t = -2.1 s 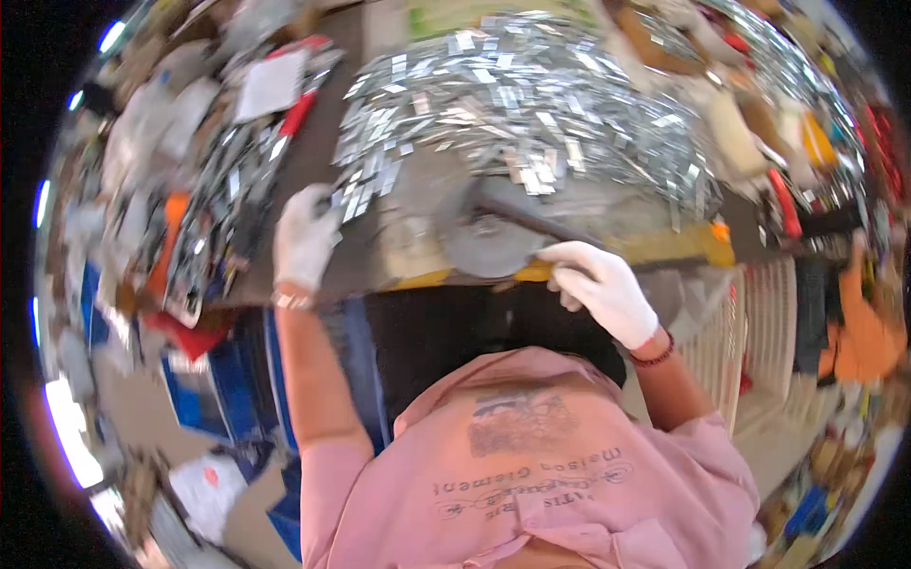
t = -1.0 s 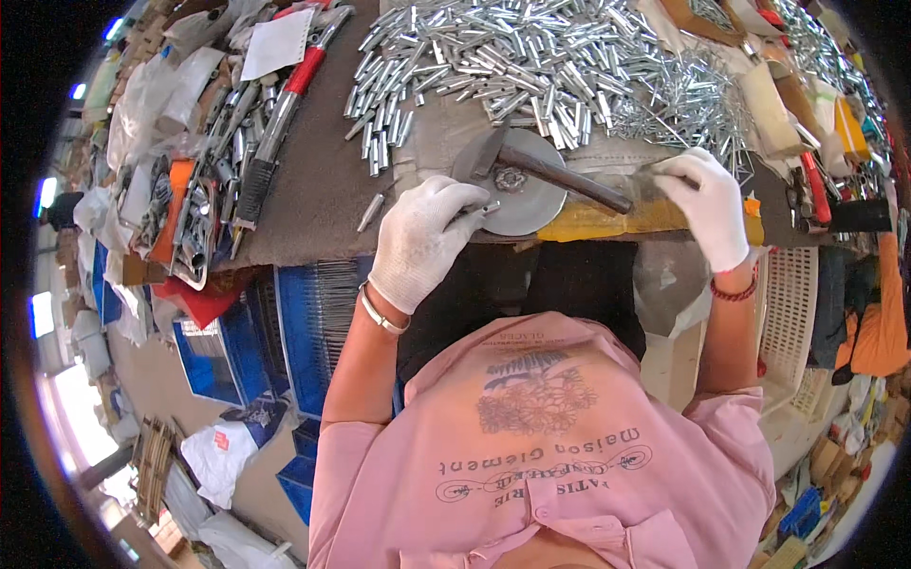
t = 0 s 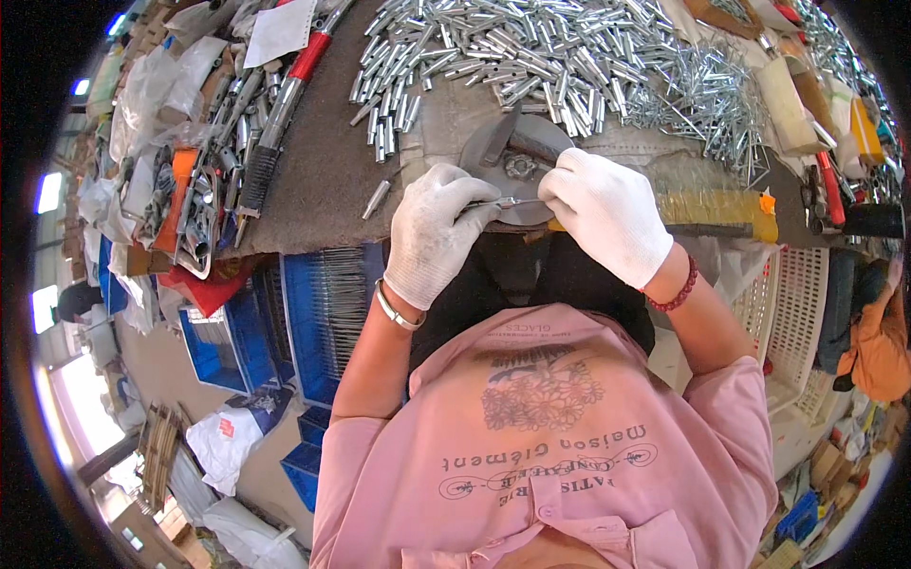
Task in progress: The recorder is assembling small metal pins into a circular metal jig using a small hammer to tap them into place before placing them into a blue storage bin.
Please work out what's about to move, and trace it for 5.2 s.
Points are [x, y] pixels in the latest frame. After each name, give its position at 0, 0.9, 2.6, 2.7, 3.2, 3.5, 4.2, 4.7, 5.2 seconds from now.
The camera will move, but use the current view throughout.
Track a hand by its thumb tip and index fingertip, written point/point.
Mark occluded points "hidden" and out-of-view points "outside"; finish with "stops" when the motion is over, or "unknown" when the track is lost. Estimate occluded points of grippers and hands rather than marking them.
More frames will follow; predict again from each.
small hammer with dark handle: [542, 151] [542, 151] [542, 151] [542, 151] [542, 151] [542, 151] [556, 152] [561, 207] [556, 168]
thin metal rod: [530, 201] [547, 194] hidden hidden hidden hidden [548, 200] [546, 205] [544, 209]
left hand: [492, 216]/[489, 203] [496, 204]/[498, 196] [514, 205]/[507, 195] [497, 221]/[492, 208] stops
right hand: [554, 198]/[554, 198] [672, 131]/[673, 130] [537, 196]/[537, 195] [518, 212]/[518, 207] [530, 205]/[532, 200] [528, 201]/[526, 198] [589, 180]/[574, 142] [600, 234]/[570, 191] [585, 201]/[566, 161]

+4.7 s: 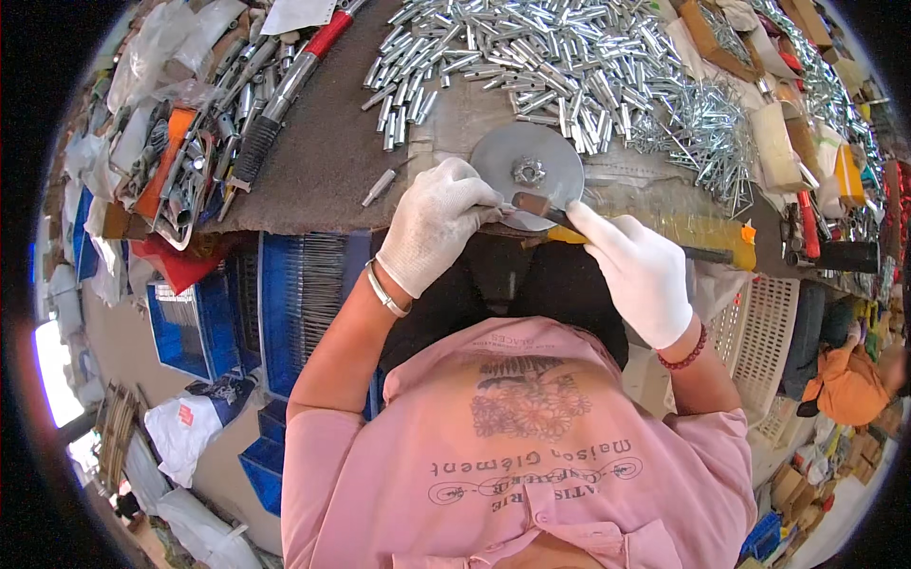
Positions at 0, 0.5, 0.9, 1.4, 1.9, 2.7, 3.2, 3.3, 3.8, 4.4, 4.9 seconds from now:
small hammer with dark handle: [561, 218] [558, 181] [564, 171] stops
silver metal socket: [501, 209] [501, 210] [505, 208] [483, 208] [320, 301] hidden hidden hidden hidden hidden hidden
silver metal socket: [379, 186] [379, 186] [379, 186] [379, 186] [379, 186] [379, 186] [386, 179] [426, 177] hidden hidden hidden
thin metal rod: [544, 215] [542, 219] [527, 234] [504, 254] hidden hidden hidden hidden hidden hidden hidden
left hand: [490, 220]/[491, 207] [489, 220]/[491, 210] [487, 217]/[490, 195] [492, 235]/[465, 191] [331, 303]/[316, 301] [273, 276]/[260, 279] [378, 186]/[373, 179] [413, 188]/[410, 176] [522, 203]/[515, 199] [524, 193]/[518, 192] [478, 200]/[478, 193]
right hand: [594, 247]/[574, 203] [583, 215]/[570, 174] [544, 257]/[548, 246] [512, 284]/[510, 269] [559, 215]/[540, 186] [547, 233]/[528, 213] [654, 200]/[654, 196] [691, 179]/[692, 174] [709, 184]/[703, 172] [572, 194]/[567, 188] [558, 201]/[554, 202]

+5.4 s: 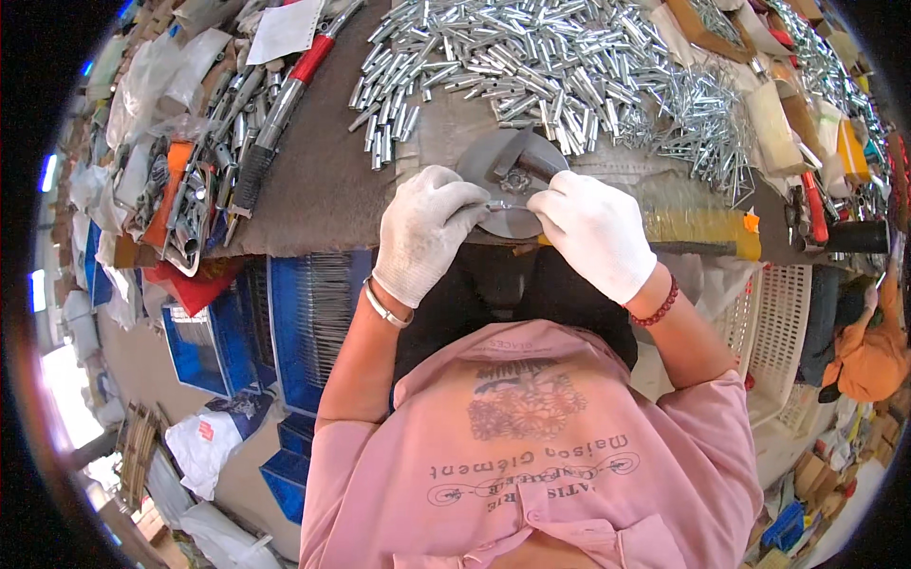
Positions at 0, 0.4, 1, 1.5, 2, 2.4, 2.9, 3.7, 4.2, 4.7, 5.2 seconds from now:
small hammer with dark handle: [544, 166] [544, 166] [544, 166] [544, 166] [544, 166] [544, 166] [544, 166] [549, 202] [530, 211] [553, 157] [567, 171]
silver metal socket: [488, 206] [493, 211] [490, 217] [482, 214] [493, 225] [493, 208] [491, 211] [484, 223] [479, 214] [491, 207] [493, 225]
thin metal rod: [517, 208] [513, 211] [529, 218] hidden hidden hidden hidden [528, 224] [528, 216] [528, 207] [513, 244]
left hand: [479, 215]/[478, 205] [478, 222]/[479, 212] [479, 228]/[481, 217] [474, 225]/[475, 218] [483, 232]/[485, 226] [483, 221]/[482, 212] [486, 224]/[485, 220] [484, 230]/[479, 223] [480, 225]/[476, 215] [481, 216]/[480, 212] [482, 233]/[483, 219]
right hand: [548, 216]/[546, 214] [542, 215]/[530, 210] [634, 153]/[630, 149] [620, 149]/[620, 155] [618, 165]/[621, 162] [524, 207]/[525, 204] [523, 215]/[521, 210] [571, 227]/[554, 191] [575, 242]/[540, 213] [583, 192]/[568, 164] [528, 270]/[529, 256]

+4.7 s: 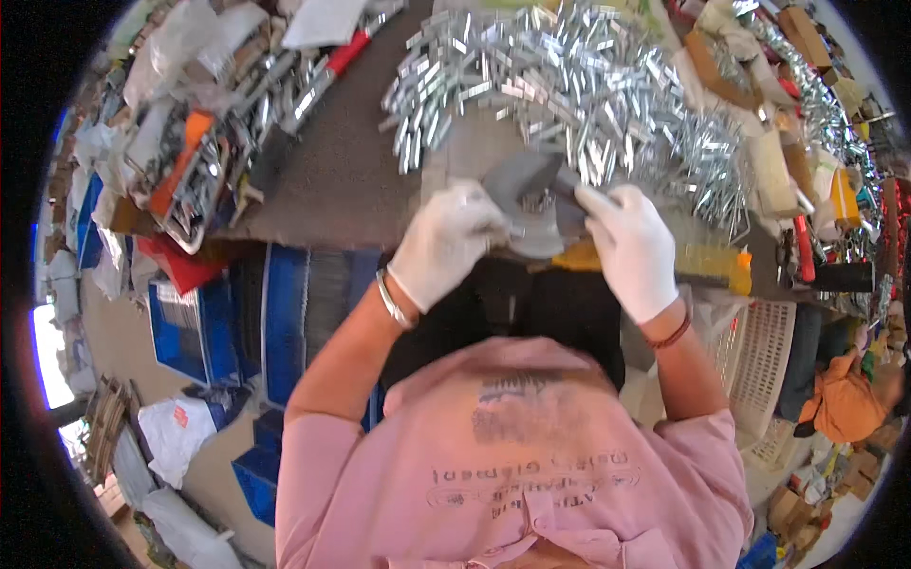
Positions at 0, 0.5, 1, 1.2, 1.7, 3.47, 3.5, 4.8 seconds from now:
small hammer with dark handle: [569, 192] [582, 209] stops
silver metal socket: [510, 232] [507, 249] [502, 230] [488, 239] [334, 298] hidden hidden hidden
thin metal rod: [541, 236] [523, 270] [517, 270] [505, 282] [370, 325] hidden hidden hidden
handful of silver metal sockets: [420, 111] [420, 111] [420, 111] [420, 111] [420, 111] [420, 111] [420, 111] [443, 134]
left hand: [495, 241]/[496, 236] [495, 256]/[499, 243] [490, 260]/[483, 216] [479, 264]/[467, 225] [348, 309]/[329, 298] [439, 165]/[431, 150] [436, 170]/[432, 156] [440, 115]/[436, 110]
right hand: [592, 227]/[583, 199] [534, 295]/[535, 283] [527, 303]/[519, 291] [513, 308]/[505, 295] [576, 240]/[557, 214] [534, 258]/[519, 241] [533, 259]/[518, 241] [534, 264]/[522, 247]

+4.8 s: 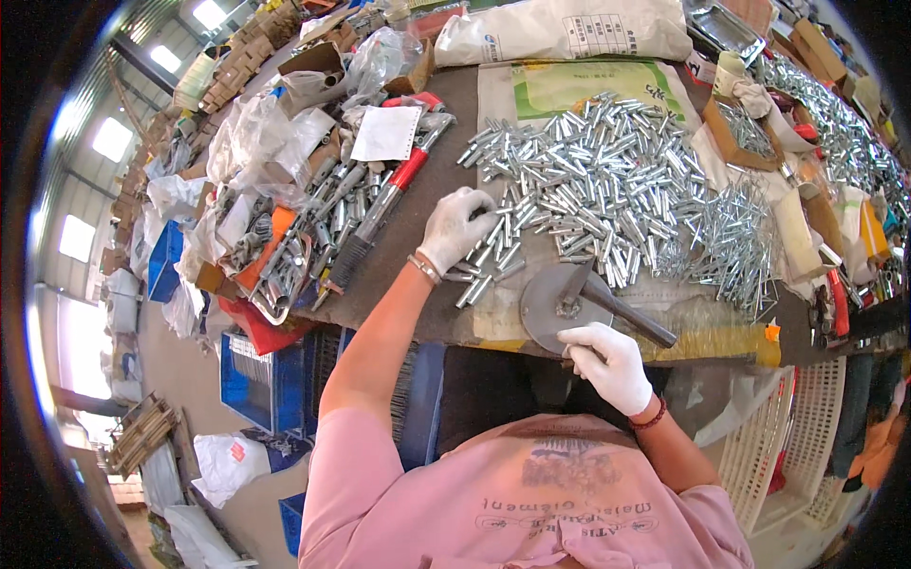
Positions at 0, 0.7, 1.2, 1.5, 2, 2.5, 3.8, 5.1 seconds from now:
handful of silver metal sockets: [495, 235] [493, 236] [506, 156] [511, 168] [498, 233] [473, 243] [462, 250] [473, 258]
left hand: [492, 216]/[489, 212] [492, 201]/[488, 201] [520, 126]/[516, 125] [523, 145]/[514, 142] [513, 191]/[505, 190] [465, 182]/[470, 171] [423, 236]/[434, 227] [539, 322]/[544, 318]
right hand: [572, 352]/[561, 338] [569, 352]/[560, 339] [568, 359]/[558, 345] [567, 367]/[557, 352] [570, 354]/[561, 342] [572, 356]/[561, 343] [576, 346]/[563, 336] [716, 279]/[711, 270]

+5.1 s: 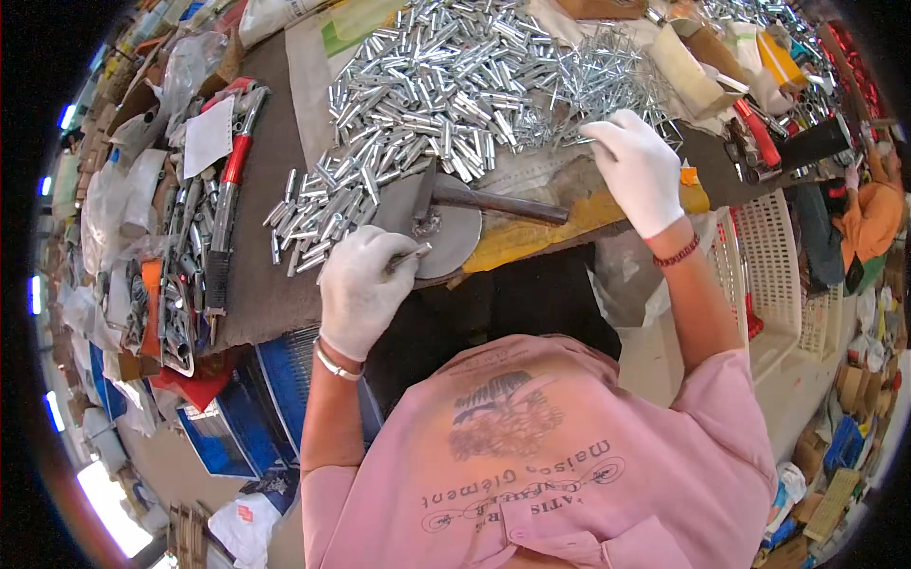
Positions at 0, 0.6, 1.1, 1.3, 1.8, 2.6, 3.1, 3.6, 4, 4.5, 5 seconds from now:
small hammer with dark handle: [484, 201] [484, 201] [484, 201] [484, 201] [484, 201] [484, 201] [484, 201] [484, 201] [484, 201] [484, 201] [458, 253]
thin metal rod: [576, 142] [461, 241] [451, 255] [451, 251] [449, 243] [444, 249] [458, 247] [461, 242] [455, 244] [448, 246] [474, 236]
left hand: [407, 258]/[408, 252] [425, 263]/[418, 255] [421, 272]/[415, 262] [417, 264]/[413, 256] stops
right hand: [599, 139]/[588, 131] [494, 235]/[492, 234] [478, 250]/[479, 252] [488, 237]/[486, 240] [476, 236]/[475, 235] [466, 237]/[465, 238] [544, 164]/[539, 159] [487, 218]/[485, 212] [440, 253]/[438, 251] [462, 244]/[442, 227] [507, 261]/[465, 251]

